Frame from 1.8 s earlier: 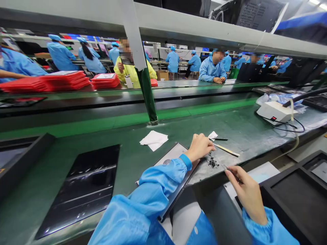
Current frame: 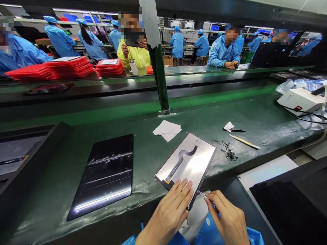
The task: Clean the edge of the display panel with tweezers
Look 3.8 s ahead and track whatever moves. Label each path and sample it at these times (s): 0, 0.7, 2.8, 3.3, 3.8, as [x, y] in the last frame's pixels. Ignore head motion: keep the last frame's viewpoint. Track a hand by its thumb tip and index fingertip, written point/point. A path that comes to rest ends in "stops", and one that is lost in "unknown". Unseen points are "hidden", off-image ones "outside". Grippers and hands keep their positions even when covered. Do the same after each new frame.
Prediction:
left hand: [184, 203]/[196, 190] [183, 202]/[195, 190] [182, 200]/[191, 183] [180, 201]/[191, 182] [190, 206]/[193, 204]

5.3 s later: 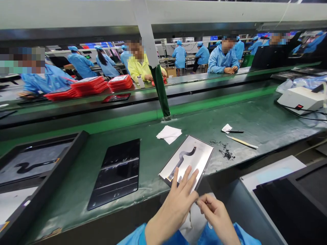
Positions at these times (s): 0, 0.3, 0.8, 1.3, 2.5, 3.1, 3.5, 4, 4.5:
metal tweezers: [200, 200] [199, 201] [199, 200] [203, 197] [223, 183] [227, 182] [228, 181] [231, 181] [248, 175]
left hand: [188, 193]/[193, 200] [192, 186]/[192, 191] [194, 212]/[196, 178] unknown
right hand: [197, 199]/[199, 210] [197, 201]/[199, 209] [200, 196]/[200, 207] [204, 194]/[206, 206] [225, 179]/[223, 192] [229, 180]/[227, 191] [230, 180]/[229, 191] [232, 180]/[233, 191] [248, 176]/[249, 187]

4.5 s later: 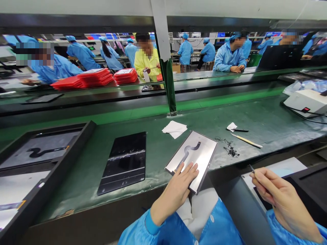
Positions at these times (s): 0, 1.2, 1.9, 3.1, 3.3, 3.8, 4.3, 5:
metal tweezers: [253, 171] [235, 169] [225, 180] [212, 177] [211, 177] [211, 177] [211, 177] [209, 181]
left hand: [181, 187]/[201, 171] [223, 155]/[222, 159] [207, 154]/[208, 156] [197, 191]/[202, 182] [197, 191]/[202, 183] [197, 192]/[202, 181] [196, 191]/[202, 182] [196, 187]/[200, 184]
right hand: [255, 171]/[254, 182] [236, 173]/[235, 171] [225, 183]/[221, 181] [206, 176]/[205, 190] [206, 176]/[205, 189] [207, 175]/[205, 189] [206, 176]/[205, 190] [215, 183]/[209, 185]

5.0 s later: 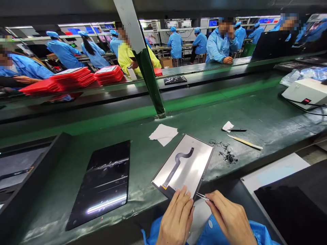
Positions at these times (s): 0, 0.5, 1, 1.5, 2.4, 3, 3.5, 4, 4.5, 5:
metal tweezers: [204, 197] [203, 197] [202, 197] [205, 197] [202, 195] [205, 197] [203, 196] [209, 191] [215, 194] [214, 194]
right hand: [211, 201]/[204, 201] [211, 200]/[204, 202] [203, 195]/[208, 206] [208, 198]/[205, 201] [204, 194]/[207, 206] [208, 198]/[205, 202] [209, 196]/[206, 204] [213, 194]/[209, 197] [219, 199]/[215, 200] [217, 199]/[215, 200]

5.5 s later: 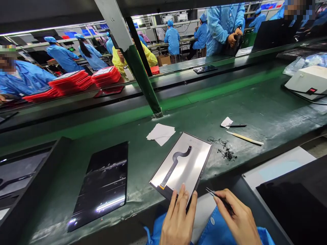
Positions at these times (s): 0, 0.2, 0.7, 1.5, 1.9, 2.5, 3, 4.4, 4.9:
metal tweezers: [213, 193] [212, 193] [213, 194] [202, 197] stops
right hand: [216, 198]/[213, 199] [215, 199]/[213, 199] [215, 200]/[212, 199] [207, 200]/[202, 199] [207, 199]/[202, 202] [201, 193]/[207, 202] [206, 198]/[203, 201] [203, 193]/[206, 202] [206, 197]/[202, 201]

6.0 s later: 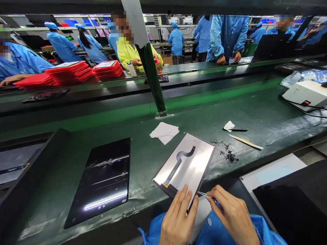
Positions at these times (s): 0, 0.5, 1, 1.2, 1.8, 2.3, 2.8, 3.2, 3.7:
right hand: [210, 196]/[206, 199] [212, 196]/[207, 199] [213, 196]/[207, 200] [212, 195]/[207, 202] [210, 196]/[207, 199] [208, 197]/[211, 206] [208, 192]/[207, 198] [210, 196]/[206, 200] [211, 196]/[207, 202]

